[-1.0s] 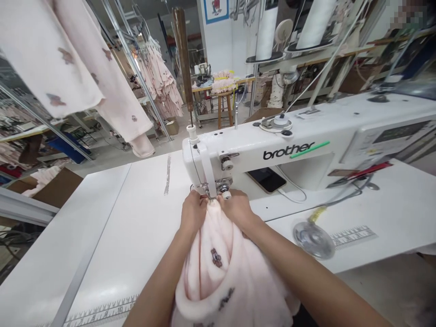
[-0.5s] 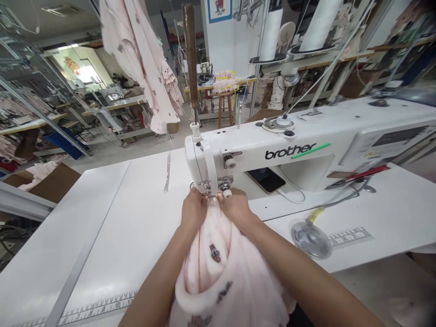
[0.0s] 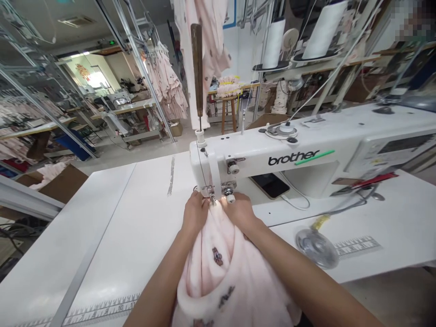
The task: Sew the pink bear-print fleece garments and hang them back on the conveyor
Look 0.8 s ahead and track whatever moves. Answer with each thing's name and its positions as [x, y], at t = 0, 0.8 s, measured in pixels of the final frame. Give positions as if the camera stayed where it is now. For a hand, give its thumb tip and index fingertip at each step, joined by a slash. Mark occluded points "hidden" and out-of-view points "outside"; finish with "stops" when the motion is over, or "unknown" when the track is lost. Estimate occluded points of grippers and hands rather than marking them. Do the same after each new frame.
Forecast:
pink bear-print fleece garment: [228, 274] [227, 264]

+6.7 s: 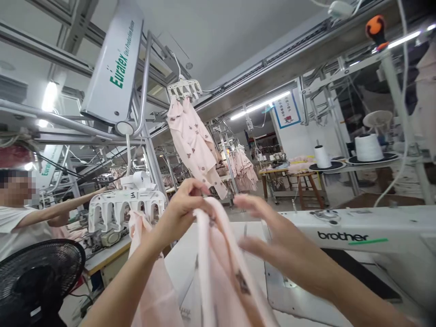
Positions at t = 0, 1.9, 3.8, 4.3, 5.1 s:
pink bear-print fleece garment: [150, 277] [150, 277] outside [289, 326] [291, 317]

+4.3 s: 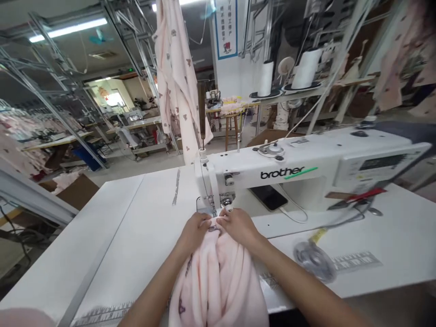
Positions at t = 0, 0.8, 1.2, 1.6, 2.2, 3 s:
pink bear-print fleece garment: [217, 277] [223, 282] [223, 273] [221, 282] [222, 291] [219, 278]
left hand: [210, 219]/[214, 220] [210, 214]/[214, 216] [209, 213]/[213, 215] [210, 211]/[213, 213] [209, 208]/[212, 206] [209, 209]/[210, 208]
right hand: [221, 218]/[221, 220] [227, 213]/[227, 217] [230, 214]/[227, 216] [229, 211]/[226, 215] [226, 210]/[226, 214] [228, 204]/[226, 211]

